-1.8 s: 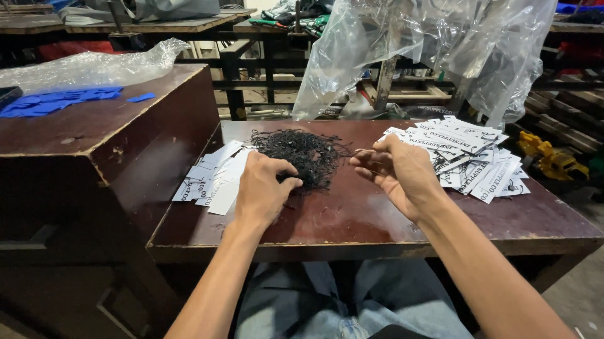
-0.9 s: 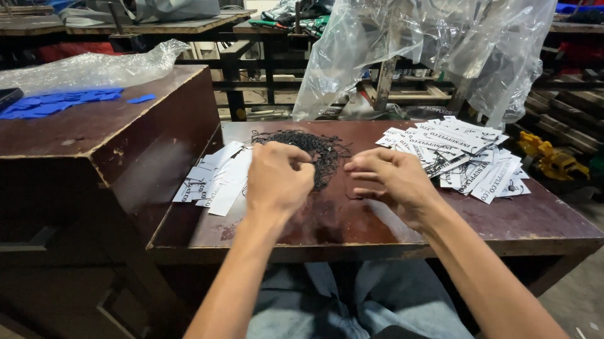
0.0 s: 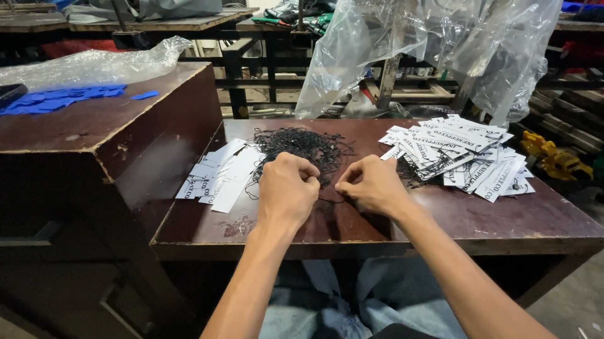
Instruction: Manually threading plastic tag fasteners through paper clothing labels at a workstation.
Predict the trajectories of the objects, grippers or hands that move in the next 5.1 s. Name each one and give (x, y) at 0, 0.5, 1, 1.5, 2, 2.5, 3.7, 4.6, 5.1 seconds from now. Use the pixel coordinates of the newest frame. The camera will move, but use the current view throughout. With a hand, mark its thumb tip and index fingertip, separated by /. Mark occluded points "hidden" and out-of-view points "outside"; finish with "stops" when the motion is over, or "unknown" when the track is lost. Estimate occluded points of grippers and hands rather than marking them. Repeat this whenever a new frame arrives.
black string tag fastener: (330, 201) (341, 192) (340, 187) (340, 186) (340, 188) (340, 190) (354, 194) (352, 193) (349, 186)
white printed paper label: hidden hidden hidden (232, 154) (237, 158) (308, 188) (329, 198) stops
left hand: (306, 181)/(318, 176) (269, 174)/(279, 168) (224, 159)/(221, 149) (222, 165)/(222, 163) (218, 167)/(228, 164) (297, 194)/(295, 187) (317, 201)/(317, 195) (317, 202)/(316, 197) (325, 191)/(323, 179)
right hand: (333, 188)/(335, 186) (364, 172)/(367, 174) (370, 175)/(366, 164) (368, 170)/(368, 161) (367, 168)/(366, 161) (348, 179)/(356, 174) (352, 190)/(352, 163) (352, 189)/(359, 160) (349, 185)/(354, 166)

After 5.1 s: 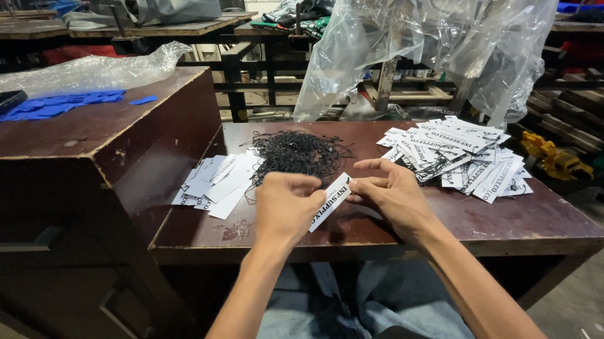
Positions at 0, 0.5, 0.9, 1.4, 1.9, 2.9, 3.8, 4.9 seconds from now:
black string tag fastener: (347, 188) (347, 184) (344, 183) (336, 188) (332, 187) (338, 186) (396, 163) hidden
white printed paper label: (330, 201) (340, 190) (339, 191) (333, 195) (337, 191) (342, 188) (379, 155) (448, 135)
left hand: (322, 193)/(321, 181) (340, 184)/(354, 177) (339, 184)/(344, 179) (317, 193)/(320, 191) (289, 192)/(295, 188) (258, 191)/(263, 187) (263, 205)/(259, 182) (266, 200)/(266, 196)
right hand: (347, 187)/(352, 168) (354, 187)/(351, 168) (348, 184)/(346, 173) (354, 180)/(354, 170) (361, 178)/(361, 170) (366, 179)/(368, 170) (403, 154)/(404, 149) (460, 133)/(473, 136)

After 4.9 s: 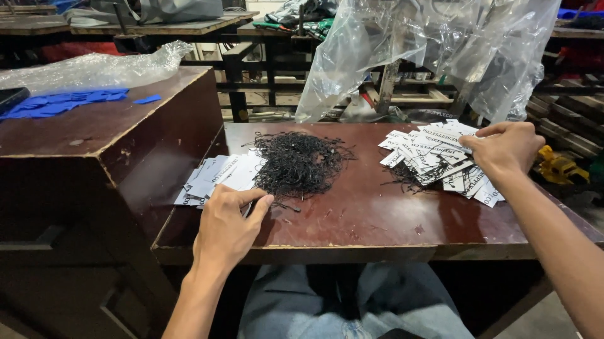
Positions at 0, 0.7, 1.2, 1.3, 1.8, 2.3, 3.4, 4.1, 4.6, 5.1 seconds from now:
left hand: (269, 200)/(269, 196) (250, 181)/(254, 177) (290, 180)/(288, 174) (297, 184)/(295, 173) (309, 190)/(313, 180) (313, 195)/(310, 193) (321, 173)/(309, 155) (315, 169)/(309, 172) (298, 154)/(298, 162) (288, 157)/(286, 160)
right hand: (461, 136)/(475, 139) (386, 165)/(389, 161) (323, 180)/(323, 175) (323, 181)/(322, 175) (319, 175)/(318, 177) (323, 169)/(320, 170) (324, 170)/(320, 171) (316, 181)/(304, 171) (322, 173)/(318, 164) (342, 169)/(344, 160)

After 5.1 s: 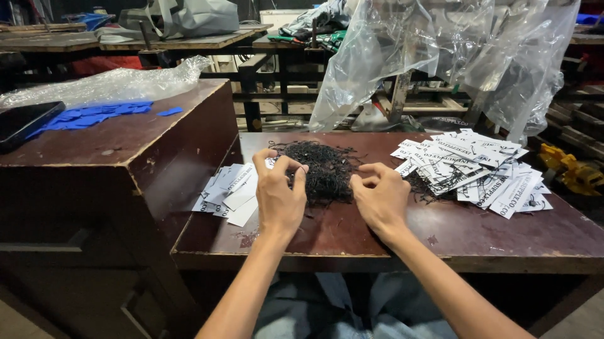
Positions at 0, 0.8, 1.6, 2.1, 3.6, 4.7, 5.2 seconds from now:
black string tag fastener: (304, 175) (280, 148) (277, 148) (282, 140) (326, 185) (331, 186) (334, 185)
white printed paper label: hidden hidden hidden hidden hidden (260, 171) (283, 187)
left hand: (301, 167)/(300, 171) (279, 135)/(283, 141) (275, 128)/(285, 138) (285, 110)/(297, 132) (315, 190)/(315, 170) (255, 182)/(251, 172) (286, 171)/(289, 170)
right hand: (355, 179)/(356, 170) (328, 194)/(325, 170) (348, 191)/(336, 178) (325, 197)/(323, 188) (337, 183)/(339, 182) (335, 181)/(332, 179) (338, 179)/(334, 175)

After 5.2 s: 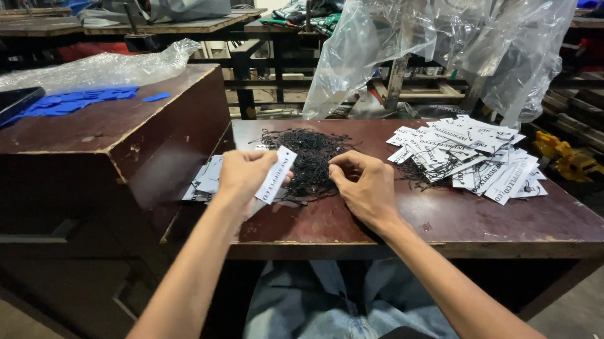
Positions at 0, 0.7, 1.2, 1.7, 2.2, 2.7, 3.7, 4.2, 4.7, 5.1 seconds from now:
black string tag fastener: (327, 172) (340, 173) stops
white printed paper label: (276, 175) (314, 185) (318, 190) (319, 189) (319, 190) (318, 190) (321, 193) stops
left hand: (278, 159)/(282, 157) (316, 171)/(318, 157) (327, 172)/(322, 164) (329, 167)/(323, 163) (329, 165)/(323, 163) (321, 167)/(321, 166) (326, 173)/(326, 176) stops
right hand: (332, 167)/(327, 162) (344, 158)/(340, 155) (345, 160)/(340, 161) (339, 158)/(336, 163) (339, 162)/(335, 168) (340, 156)/(336, 164) (337, 164)/(334, 175) (335, 163)/(331, 175) (339, 164)/(332, 175) (336, 170)/(330, 175)

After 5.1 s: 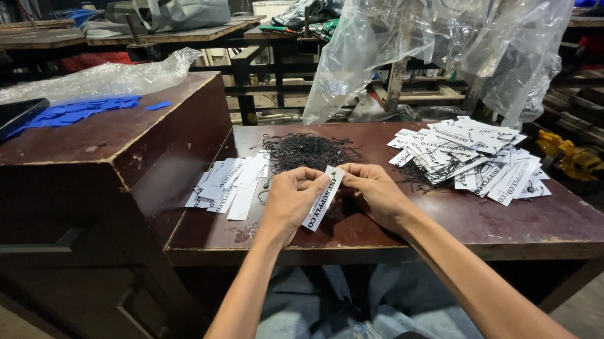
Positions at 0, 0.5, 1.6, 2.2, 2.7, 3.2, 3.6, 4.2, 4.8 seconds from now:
black string tag fastener: (337, 177) (334, 176) (332, 178) (326, 178) (324, 172) (348, 163) (362, 156) (464, 138) hidden
white printed paper label: (323, 199) (322, 198) (325, 181) (324, 181) (335, 171) (353, 162) (365, 156) (463, 135) (461, 137)
left hand: (327, 179)/(329, 182) (325, 180)/(327, 181) (322, 174)/(331, 167) (302, 179)/(307, 170) (275, 177)/(281, 167) (268, 182)/(274, 172) (281, 197)/(285, 185) (287, 200)/(289, 194) (282, 194)/(286, 191)
right hand: (336, 174)/(330, 179) (337, 173)/(331, 176) (335, 182)/(331, 174) (351, 173)/(349, 171) (363, 167)/(363, 165) (382, 160)/(382, 159) (391, 157)/(393, 158) (480, 141)/(483, 143) (418, 150)/(421, 161)

